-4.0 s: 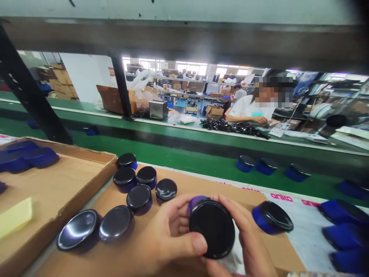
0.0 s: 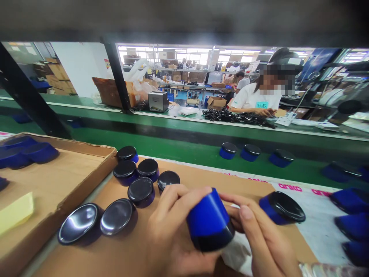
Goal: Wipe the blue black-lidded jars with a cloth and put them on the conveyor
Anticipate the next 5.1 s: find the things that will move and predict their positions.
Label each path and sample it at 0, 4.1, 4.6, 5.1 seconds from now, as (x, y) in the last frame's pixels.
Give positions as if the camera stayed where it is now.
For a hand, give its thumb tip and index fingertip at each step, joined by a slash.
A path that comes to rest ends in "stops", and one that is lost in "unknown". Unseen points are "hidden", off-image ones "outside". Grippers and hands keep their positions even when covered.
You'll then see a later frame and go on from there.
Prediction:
blue jar with black lid: (210, 222) (166, 134) stops
blue jar with black lid: (228, 151) (222, 219) (230, 227) (232, 228)
left hand: (211, 231)/(208, 189) (221, 225)/(218, 197) (221, 233)/(221, 199) (229, 230)/(230, 198)

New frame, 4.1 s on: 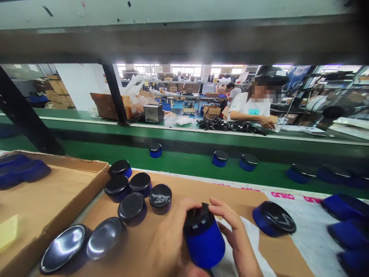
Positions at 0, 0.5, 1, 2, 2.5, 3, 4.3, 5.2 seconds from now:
blue jar with black lid: (204, 235) (208, 246) (209, 247) (203, 247) (208, 250) (215, 257) (209, 234) (203, 236)
left hand: (208, 241)/(205, 211) (208, 250)/(206, 214) (214, 247)/(213, 213) (200, 251)/(212, 219) (220, 246)/(216, 207) outside/(228, 227) (215, 266)/(212, 207) (183, 215)/(220, 229)

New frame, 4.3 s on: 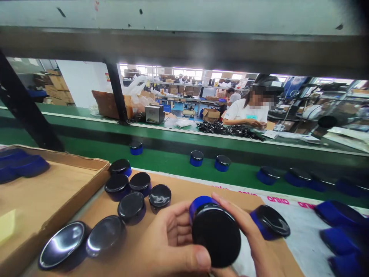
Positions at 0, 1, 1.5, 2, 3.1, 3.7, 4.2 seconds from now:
blue jar with black lid: (214, 231) (209, 232) (203, 240) hidden (168, 144) (159, 149) (159, 149)
left hand: (217, 263)/(213, 208) (186, 215)/(220, 229) outside/(205, 204) (210, 272)/(209, 206) (175, 154)/(174, 147) (207, 168)/(205, 161) (196, 197)/(199, 170)

